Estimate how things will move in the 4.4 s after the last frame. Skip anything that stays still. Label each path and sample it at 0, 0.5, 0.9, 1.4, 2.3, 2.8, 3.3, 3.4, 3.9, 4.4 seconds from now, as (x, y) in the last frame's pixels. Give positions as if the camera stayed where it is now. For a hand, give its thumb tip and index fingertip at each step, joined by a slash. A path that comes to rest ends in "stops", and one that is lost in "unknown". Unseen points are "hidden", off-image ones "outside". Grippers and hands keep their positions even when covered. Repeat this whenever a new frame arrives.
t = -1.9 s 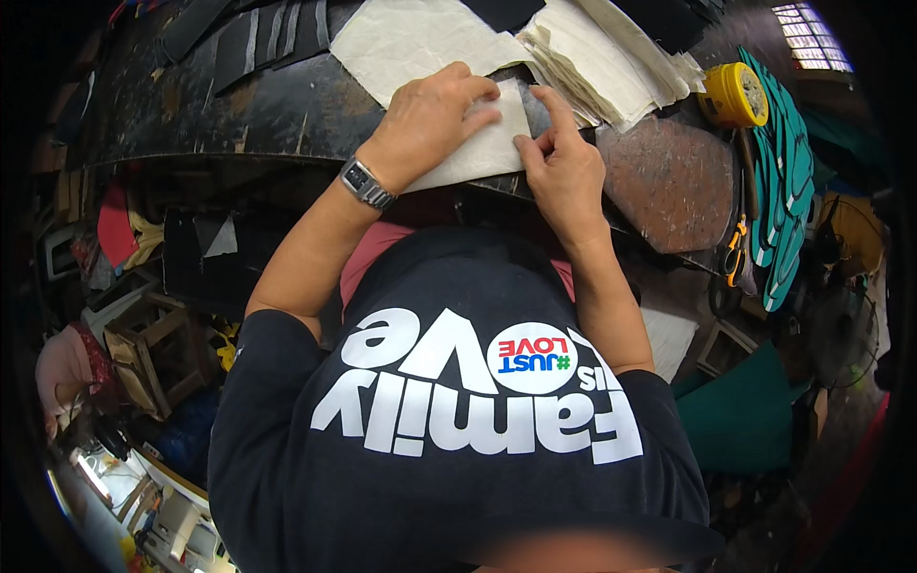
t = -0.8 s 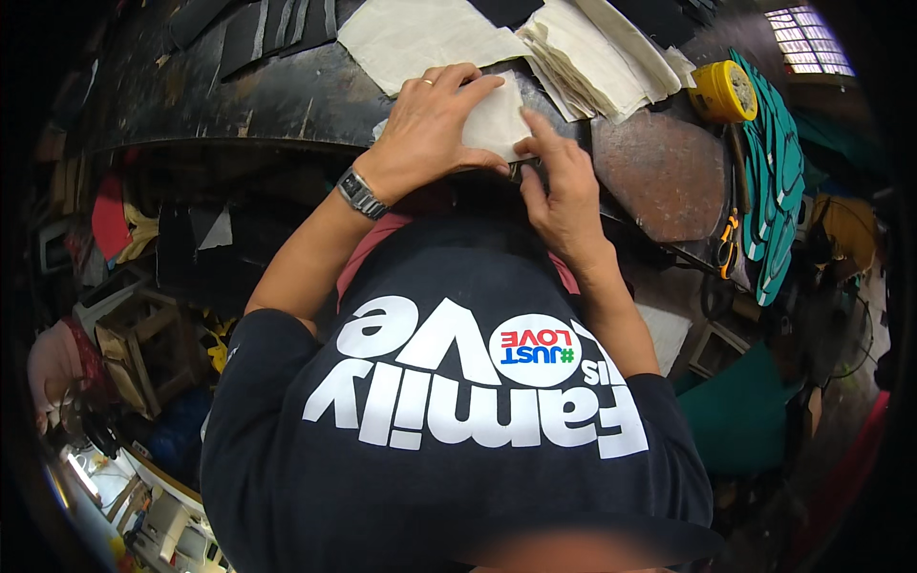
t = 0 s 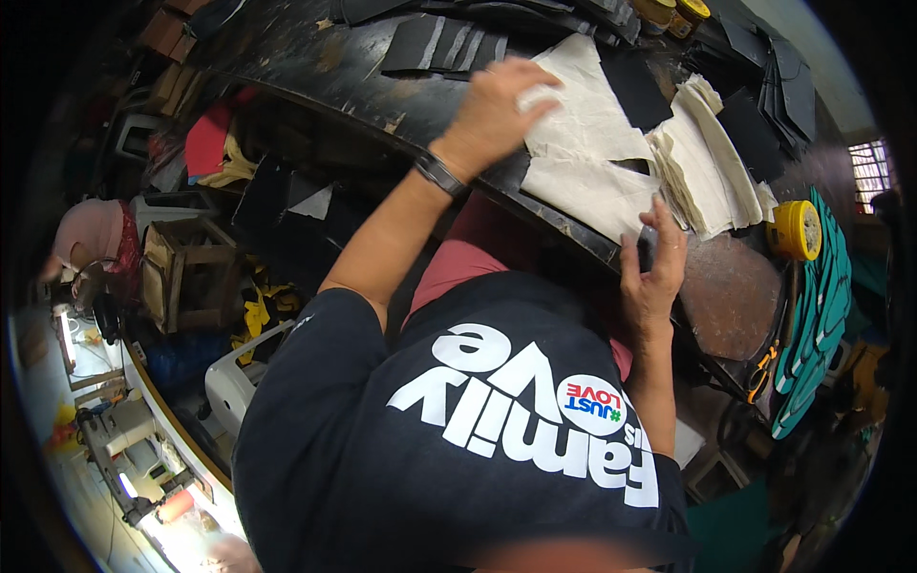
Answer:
black rectangular patch: (491, 50) (507, 57) (533, 48) (607, 209) (620, 230) (618, 231) (615, 231) (615, 233) (614, 240) (678, 259)
left hand: (551, 110)/(555, 85) (475, 63)/(470, 41) (480, 68)/(471, 45) (600, 220)/(612, 170) (609, 226)/(617, 194) (603, 232)/(612, 204) (597, 223)/(606, 204) (597, 224)/(605, 207) (598, 246)/(613, 209) (596, 180)/(599, 157)
right hand: (630, 239)/(655, 195) (498, 76)/(526, 23) (551, 69)/(588, 7) (623, 221)/(666, 153) (606, 247)/(673, 192) (614, 244)/(663, 199) (609, 240)/(662, 199) (606, 241)/(658, 195) (599, 249)/(646, 188) (663, 258)/(712, 209)

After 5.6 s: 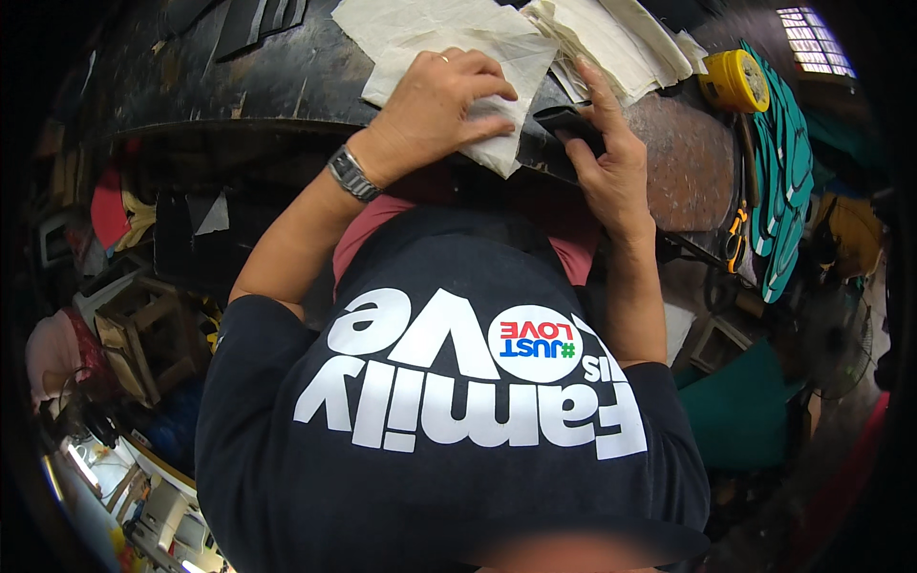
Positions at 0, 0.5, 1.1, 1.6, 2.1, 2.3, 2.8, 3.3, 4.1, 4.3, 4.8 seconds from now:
cream fabric piece: (480, 64) (465, 60) (460, 62) (461, 62) (466, 61) (465, 59) (465, 59) (458, 81) stops
black rectangular patch: (569, 132) (540, 139) (537, 139) (535, 135) (542, 130) stops
left hand: (501, 122)/(507, 95) (500, 135)/(507, 98) (501, 135)/(506, 99) (502, 141)/(510, 118) (501, 138)/(514, 120) (503, 138)/(514, 120) (503, 138)/(515, 117) (488, 182)/(500, 147) (492, 175)/(517, 163) (486, 149)/(502, 143) (515, 210)/(523, 159)
right hand: (569, 136)/(580, 61) (553, 134)/(540, 65) (552, 135)/(532, 66) (540, 140)/(528, 62) (549, 97)/(578, 36) (544, 96)/(572, 33) (534, 92)/(582, 21) (545, 148)/(558, 68) (546, 123)/(544, 96) (546, 124)/(547, 102) (544, 133)/(541, 110)

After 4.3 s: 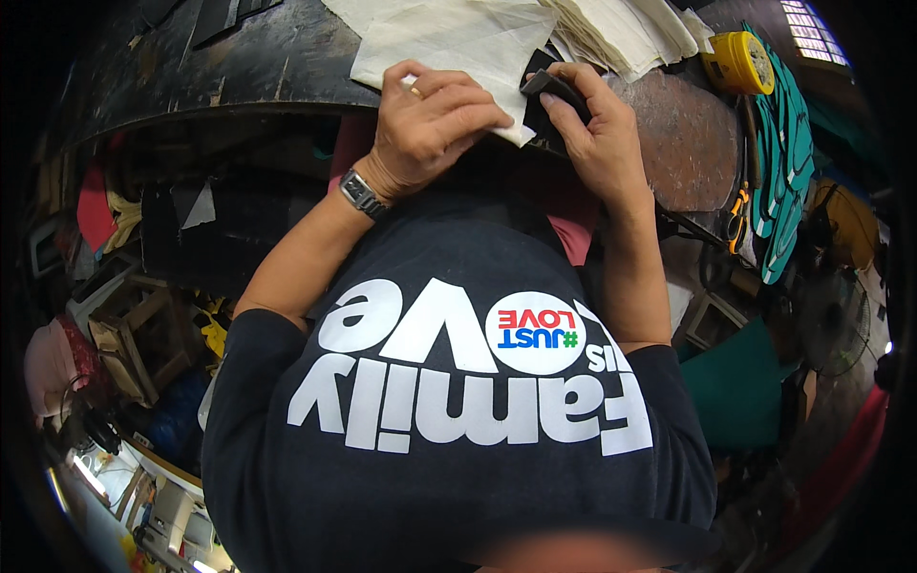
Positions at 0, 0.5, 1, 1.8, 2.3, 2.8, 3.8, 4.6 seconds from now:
cream fabric piece: (458, 54) (454, 60) (455, 62) (454, 65) (454, 64) (451, 56) (505, 125) (423, 64)
black rectangular patch: (546, 100) (543, 106) (543, 106) (541, 105) (543, 105) (546, 112) (603, 102) (537, 94)
left hand: (483, 126)/(500, 119) (515, 189)/(524, 137) (478, 145)/(495, 135) (471, 156)/(483, 148) (484, 177)/(498, 141) (495, 175)/(501, 139) (346, 66)/(423, 16) (521, 101)/(515, 33)
right hand: (547, 100)/(548, 76) (545, 109)/(542, 85) (542, 126)/(538, 100) (540, 148)/(520, 121) (525, 162)/(519, 125) (564, 86)/(572, 51) (617, 46)/outside (530, 57)/(529, 0)

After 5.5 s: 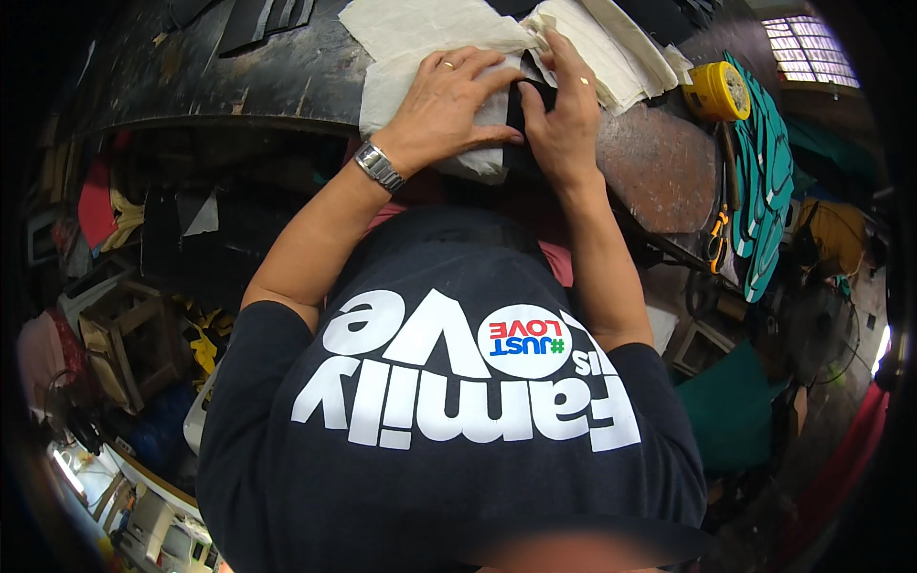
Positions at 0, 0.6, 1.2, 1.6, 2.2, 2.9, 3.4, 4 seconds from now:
cream fabric piece: (430, 100) (467, 123) (457, 67) (343, 7) (404, 3) outside outside outside
black rectangular patch: (524, 117) (538, 121) (533, 89) outside outside outside stops
cream fabric piece: (613, 50) (613, 50) (613, 50) (613, 50) (613, 50) (613, 50) (613, 50) (587, 23)
left hand: (515, 130)/(520, 71) (494, 75)/(505, 46) (468, 43)/(477, 27) outside outside (474, 28)/outside (535, 42)/(544, 19) (531, 57)/(546, 16)
right hand: (528, 76)/(551, 25) (518, 197)/(535, 142) (538, 134)/(598, 72) (470, 30)/outside outside (566, 29)/outside (652, 28)/outside (609, 45)/(613, 10)

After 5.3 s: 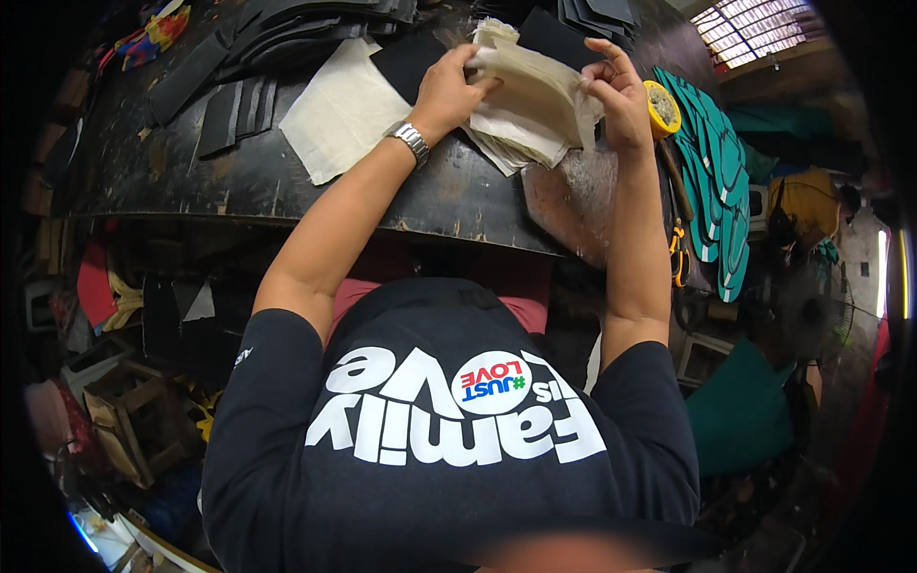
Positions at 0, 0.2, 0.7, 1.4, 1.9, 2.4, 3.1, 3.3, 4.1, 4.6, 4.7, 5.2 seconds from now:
cream fabric piece: (530, 79) (527, 95) (502, 119) (505, 138) (439, 179) (406, 199) (397, 197) (428, 195) (424, 199) (433, 187) (436, 182) (443, 175)
cream fabric piece: hidden (564, 77) (535, 78) (507, 66) (473, 89) stops
left hand: (499, 79)/(487, 51) (494, 80)/(483, 71) (448, 99)/(446, 83) (492, 108)/(503, 75) (434, 97)/(438, 106) (395, 125)/(398, 122) (437, 246)/(441, 231) (428, 200)/(422, 188) (426, 178)/(429, 162) (440, 212)/(438, 158) (443, 210)/(439, 153) (444, 206)/(448, 143)
right hand: (580, 85)/(582, 43) (592, 61)/(594, 31) (581, 59)/(584, 31) (563, 133)/(549, 69) (500, 152)/(511, 105) (472, 173)/(468, 131) (491, 178)/(491, 120) (469, 208)/(471, 144) (468, 196)/(467, 158) (468, 203)/(475, 153) (471, 205)/(483, 149) (464, 205)/(475, 144)

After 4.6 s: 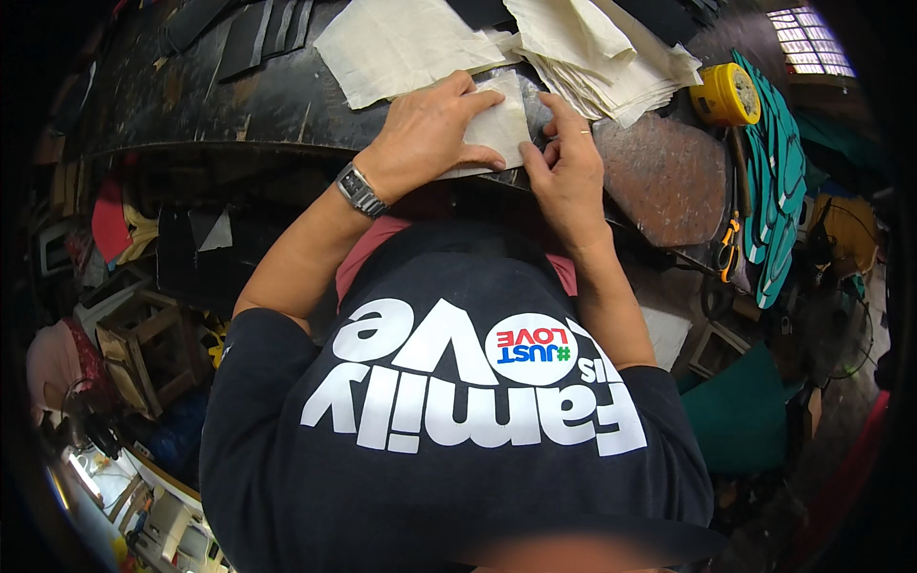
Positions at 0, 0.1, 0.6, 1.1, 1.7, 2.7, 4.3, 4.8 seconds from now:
cream fabric piece: (494, 126) (500, 122) (508, 114) (525, 110) (488, 99) stops
black rectangular patch: (242, 42) (242, 42) (242, 42) (242, 42) (239, 46) (508, 93) (510, 148) (515, 146)
left hand: (495, 154)/(499, 95) (498, 152)/(501, 90) (500, 148)/(511, 80) (516, 135)/(548, 79) (320, 18)/(297, 2) (462, 79)/(469, 45) (501, 142)/(496, 120) (497, 135)/(497, 123)
right hand: (528, 149)/(543, 96) (532, 152)/(553, 93) (523, 150)/(545, 86) (565, 139)/(570, 81) (546, 142)/(562, 87) (510, 152)/(539, 105) (511, 160)/(559, 90) (507, 155)/(546, 89)

